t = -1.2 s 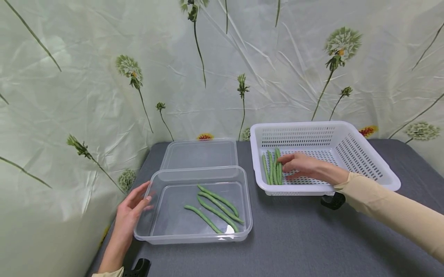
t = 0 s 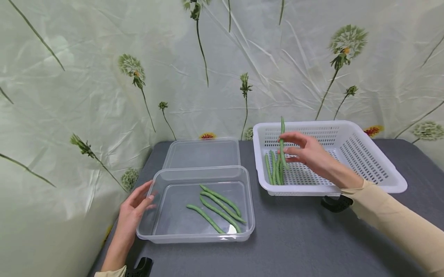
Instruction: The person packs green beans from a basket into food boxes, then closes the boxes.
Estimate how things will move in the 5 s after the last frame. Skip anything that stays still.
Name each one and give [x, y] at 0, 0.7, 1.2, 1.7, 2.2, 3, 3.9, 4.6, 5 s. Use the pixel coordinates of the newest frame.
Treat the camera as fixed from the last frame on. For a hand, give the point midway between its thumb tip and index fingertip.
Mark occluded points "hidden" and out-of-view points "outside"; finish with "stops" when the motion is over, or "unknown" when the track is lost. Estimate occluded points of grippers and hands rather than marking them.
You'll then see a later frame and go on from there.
green bean: [282, 145] [259, 164] [232, 184] [221, 202] [219, 212] stops
right hand: [279, 145] [256, 160] [229, 181] [213, 195] [213, 202] [247, 175] [281, 161] [281, 162] [278, 164]

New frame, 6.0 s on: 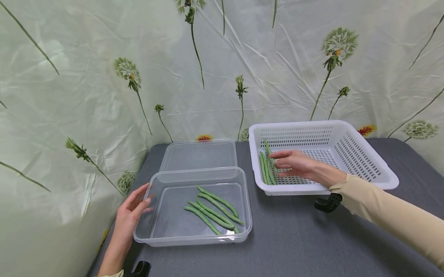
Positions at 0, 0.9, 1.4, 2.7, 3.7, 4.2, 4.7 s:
green bean: [268, 160] [272, 152] [260, 162] [217, 208] stops
right hand: [271, 160] [269, 150] [255, 158] [213, 202] [259, 155] [270, 164] [270, 166]

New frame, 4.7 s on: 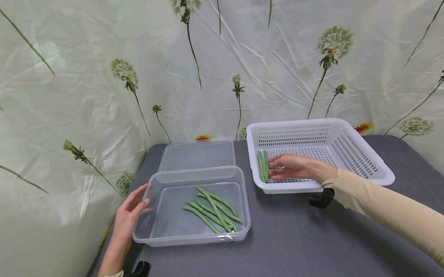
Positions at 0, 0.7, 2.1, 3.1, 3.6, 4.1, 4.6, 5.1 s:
green bean: [264, 167] [264, 167] [263, 168] [271, 153] [268, 146] [268, 146] [254, 160] [236, 183]
right hand: [268, 164] [266, 168] [265, 170] [269, 153] [268, 147] [265, 144] [253, 155] [229, 180]

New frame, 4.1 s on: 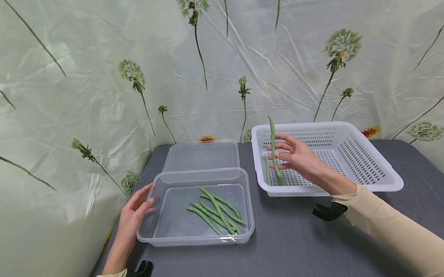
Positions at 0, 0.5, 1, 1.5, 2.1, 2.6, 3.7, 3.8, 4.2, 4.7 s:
green bean: [273, 148] [259, 162] [240, 185] [221, 197] [215, 210] stops
right hand: [271, 146] [258, 157] [234, 181] [213, 195] [212, 199] [224, 194] [267, 144] [269, 147] [275, 156] [277, 162]

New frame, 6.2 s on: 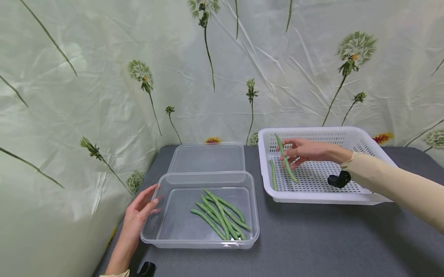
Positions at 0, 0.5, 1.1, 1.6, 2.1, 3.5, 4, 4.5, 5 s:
green bean: [285, 158] [283, 154] [258, 170] [229, 196] [224, 205] [222, 212] stops
right hand: [280, 153] [274, 147] [250, 159] [221, 186] [216, 202] [274, 160] [274, 158] [272, 164] [270, 165]

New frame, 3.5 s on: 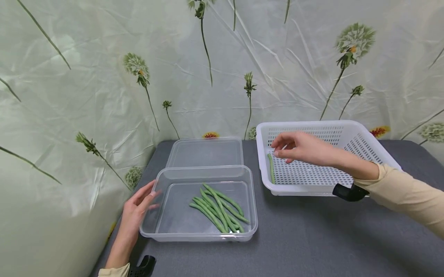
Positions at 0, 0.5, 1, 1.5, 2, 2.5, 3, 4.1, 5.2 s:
green bean: [271, 168] [271, 168] [271, 169] [273, 168] [272, 165] [276, 147] [256, 150] [224, 203] [226, 210]
right hand: [272, 154] [272, 152] [270, 158] [268, 160] [268, 153] [270, 129] [248, 129] [209, 189] [218, 177]

